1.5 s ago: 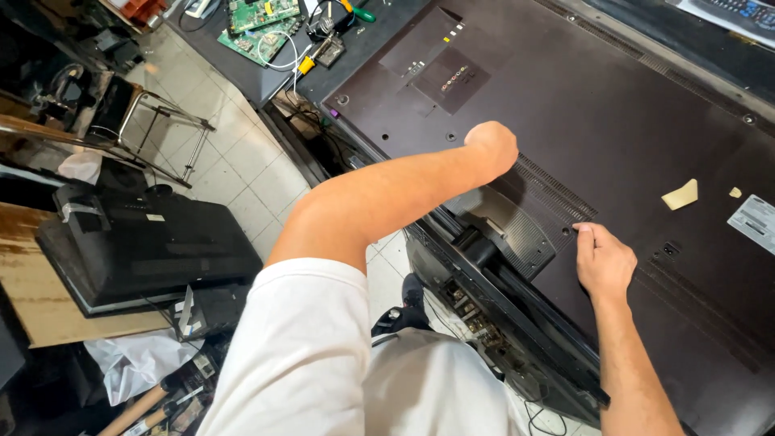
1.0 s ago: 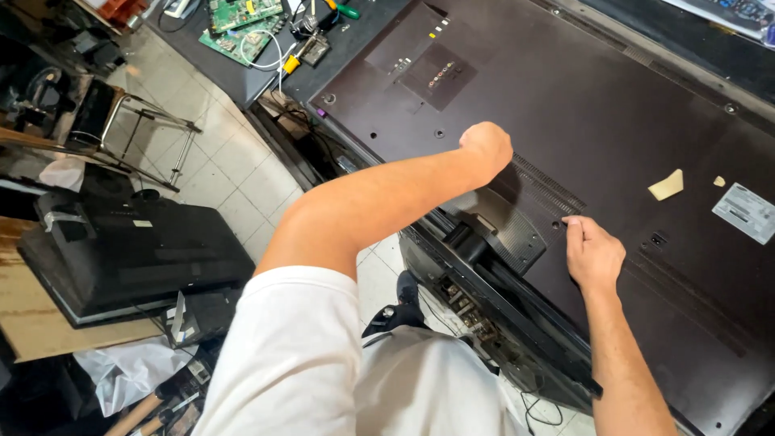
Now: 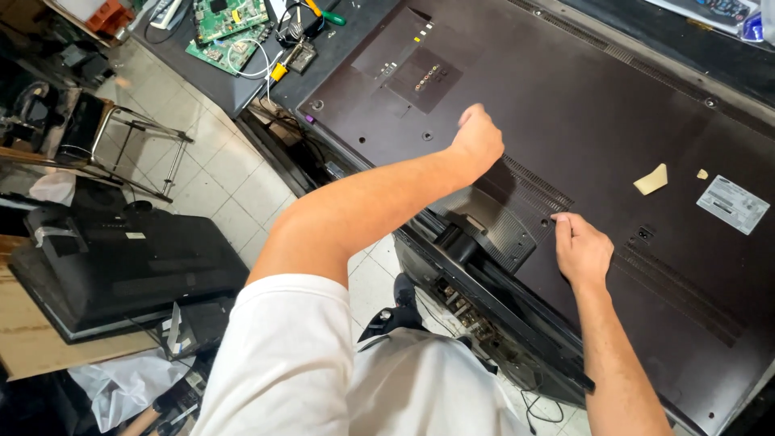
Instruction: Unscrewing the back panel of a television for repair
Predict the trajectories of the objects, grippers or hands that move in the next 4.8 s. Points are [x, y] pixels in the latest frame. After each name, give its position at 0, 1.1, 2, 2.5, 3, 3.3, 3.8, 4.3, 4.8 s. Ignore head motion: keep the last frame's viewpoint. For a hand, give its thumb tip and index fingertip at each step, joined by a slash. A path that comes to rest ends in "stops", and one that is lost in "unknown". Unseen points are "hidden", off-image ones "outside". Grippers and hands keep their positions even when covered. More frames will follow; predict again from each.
red and black screwdriver: hidden hidden hidden hidden [357, 54] [344, 112] [366, 135] [383, 135] [378, 138]
handful of small dark screws: hidden hidden [585, 210] [525, 187] [470, 167] [440, 155] hidden hidden hidden
left hand: [483, 150]/[476, 150] [471, 153]/[465, 155] [489, 164]/[495, 178] [458, 143]/[455, 147] [367, 60]/[370, 53] [354, 114]/[350, 108] [364, 141]/[367, 133] [370, 141]/[377, 139] [374, 138]/[375, 132]
right hand: [562, 217]/[554, 216] [562, 218]/[553, 217] [593, 197]/[583, 195] [489, 165]/[496, 194] [428, 127]/[422, 149] [440, 140]/[439, 132] [373, 123]/[387, 142] [369, 126]/[399, 142] [380, 137]/[405, 129]

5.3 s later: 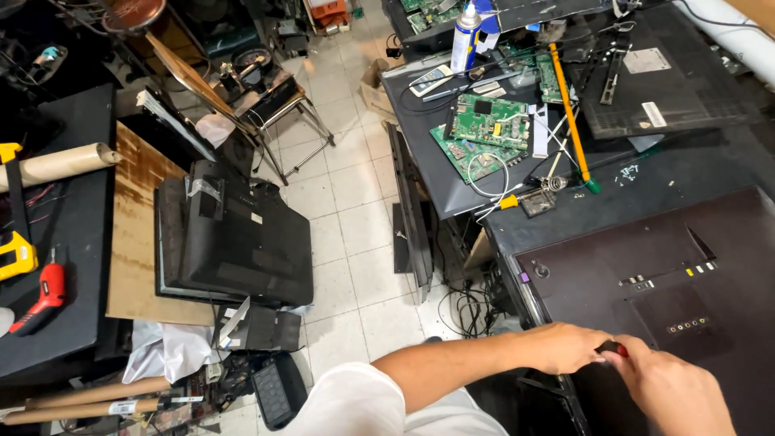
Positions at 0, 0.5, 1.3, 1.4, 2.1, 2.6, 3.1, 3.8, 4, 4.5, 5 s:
left hand: [606, 359]/[617, 342] [615, 365]/[596, 344] [606, 364]/[605, 344] [596, 353]/[609, 344] [599, 353]/[594, 346] [600, 356]/[590, 343] [600, 359]/[591, 345] [595, 351]/[606, 339] [594, 350]/[593, 338] [597, 352]/[593, 340] [602, 355]/[601, 340]
right hand: [612, 360]/[630, 350] [610, 341]/[645, 372] [615, 352]/[646, 367] [619, 357]/[640, 360] [616, 352]/[642, 356] [616, 353]/[641, 356] [616, 356]/[640, 354] [615, 352]/[641, 355] [607, 341]/[643, 362] [596, 334]/[636, 365] [605, 325]/[638, 366]

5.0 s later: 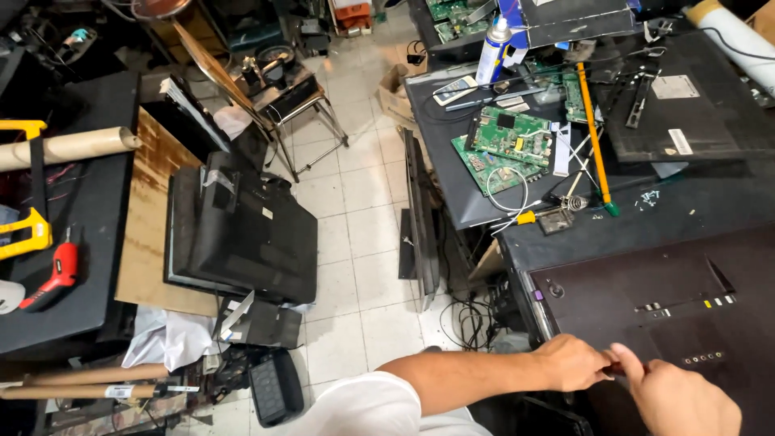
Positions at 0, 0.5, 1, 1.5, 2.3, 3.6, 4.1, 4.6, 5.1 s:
red and black screwdriver: [615, 369] [619, 367] [616, 369] [622, 364] [614, 362] [605, 356] [615, 362] stops
left hand: [610, 377]/[609, 362] [613, 384]/[622, 367] [624, 387]/[609, 360] [625, 385]/[605, 358] [613, 375]/[597, 367] [588, 368]/[583, 361] [594, 373]/[590, 363] [592, 370]/[594, 362] [592, 371]/[583, 365]
right hand: [617, 347]/[647, 391] [622, 372]/[634, 364] [617, 354]/[653, 390] [619, 347]/[654, 375] [610, 366]/[628, 359] [615, 372]/[627, 365] [618, 359]/[642, 386] [612, 372]/[624, 362] [608, 352]/[614, 347]

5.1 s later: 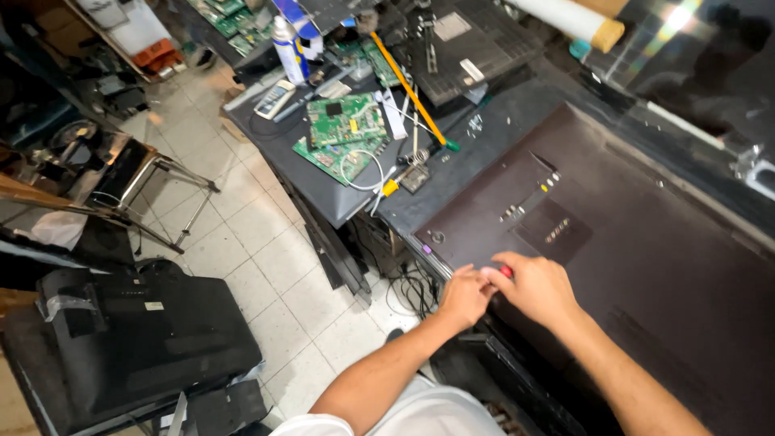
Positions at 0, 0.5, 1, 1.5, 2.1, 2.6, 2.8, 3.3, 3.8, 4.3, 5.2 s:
red and black screwdriver: [501, 274] [489, 268] [486, 266] [487, 269] [486, 272] [458, 253] [461, 239] [570, 190] [570, 183] [567, 189] [601, 201]
left hand: [497, 289]/[489, 287] [492, 282]/[482, 282] [488, 288]/[480, 278] [483, 285]/[478, 279] [483, 286]/[476, 279] [489, 275]/[481, 270] [499, 261]/[490, 257] [585, 215]/[578, 212] [578, 209]/[574, 204] [575, 213]/[568, 208] [593, 223]/[580, 213]
right hand: [490, 272]/[495, 264] [484, 266]/[489, 261] [487, 264]/[491, 261] [484, 267]/[486, 260] [482, 267]/[484, 258] [499, 290]/[498, 279] [509, 279]/[512, 284] [619, 272]/[610, 269] [652, 246]/[629, 270] [610, 166]/[606, 198] [597, 207]/[617, 200]

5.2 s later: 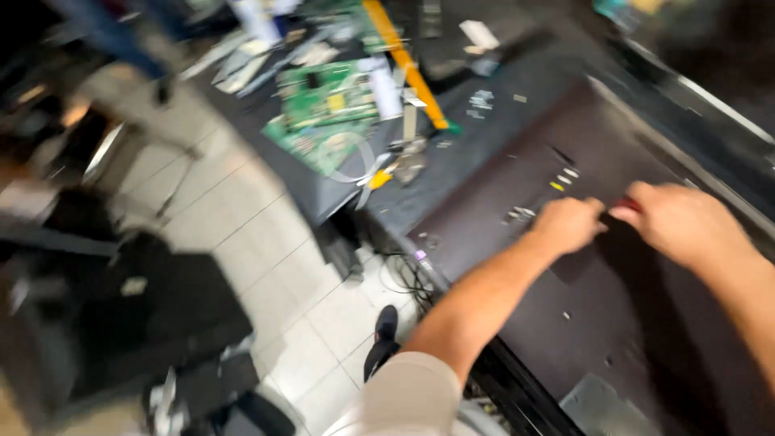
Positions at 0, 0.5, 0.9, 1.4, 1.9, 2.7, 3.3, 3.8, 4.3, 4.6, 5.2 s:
left hand: [607, 228]/[593, 215] [627, 225]/[603, 210] [616, 222]/[607, 219] [617, 218]/[607, 209] [626, 219]/[606, 205] [614, 222]/[602, 212] [606, 217]/[588, 211] [607, 217]/[595, 211] [605, 220]/[598, 215] stops
right hand: [617, 215]/[640, 207] [621, 175]/[652, 203] [626, 201]/[634, 191] [613, 204]/[645, 201] [617, 196]/[652, 208] [611, 209]/[649, 215] [616, 201]/[645, 206] [628, 201]/[656, 194] [625, 198]/[663, 208] [613, 199]/[651, 210] [622, 200]/[625, 197]

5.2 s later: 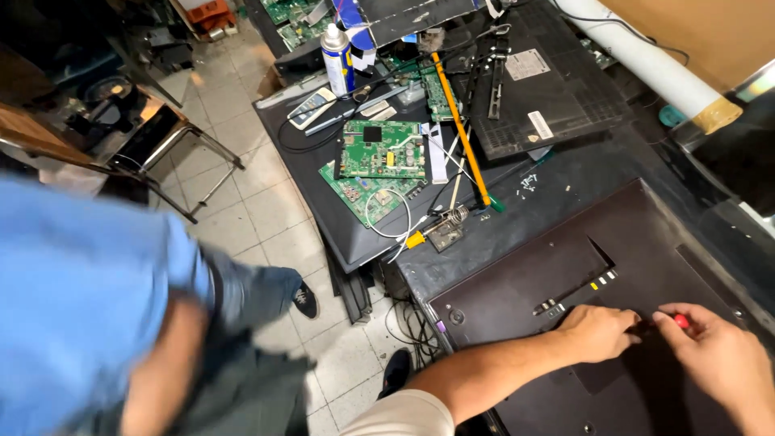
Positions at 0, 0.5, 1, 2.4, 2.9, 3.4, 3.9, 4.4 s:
red and black screwdriver: [660, 323] [646, 308] [524, 290] [417, 271] [442, 283] [444, 282] [441, 270] [437, 264]
left hand: [639, 340]/[636, 325] [642, 329]/[626, 320] [559, 307]/[550, 309] [425, 282]/[409, 279] [442, 286]/[434, 279] [443, 286]/[434, 278] [449, 278]/[433, 271] [437, 276]/[418, 281]
right hand: [661, 320]/[664, 317] [627, 341]/[636, 335] [620, 319]/[619, 326] [504, 218]/[502, 225] [482, 238]/[479, 236] [480, 234]/[480, 223] [499, 240]/[503, 224] outside

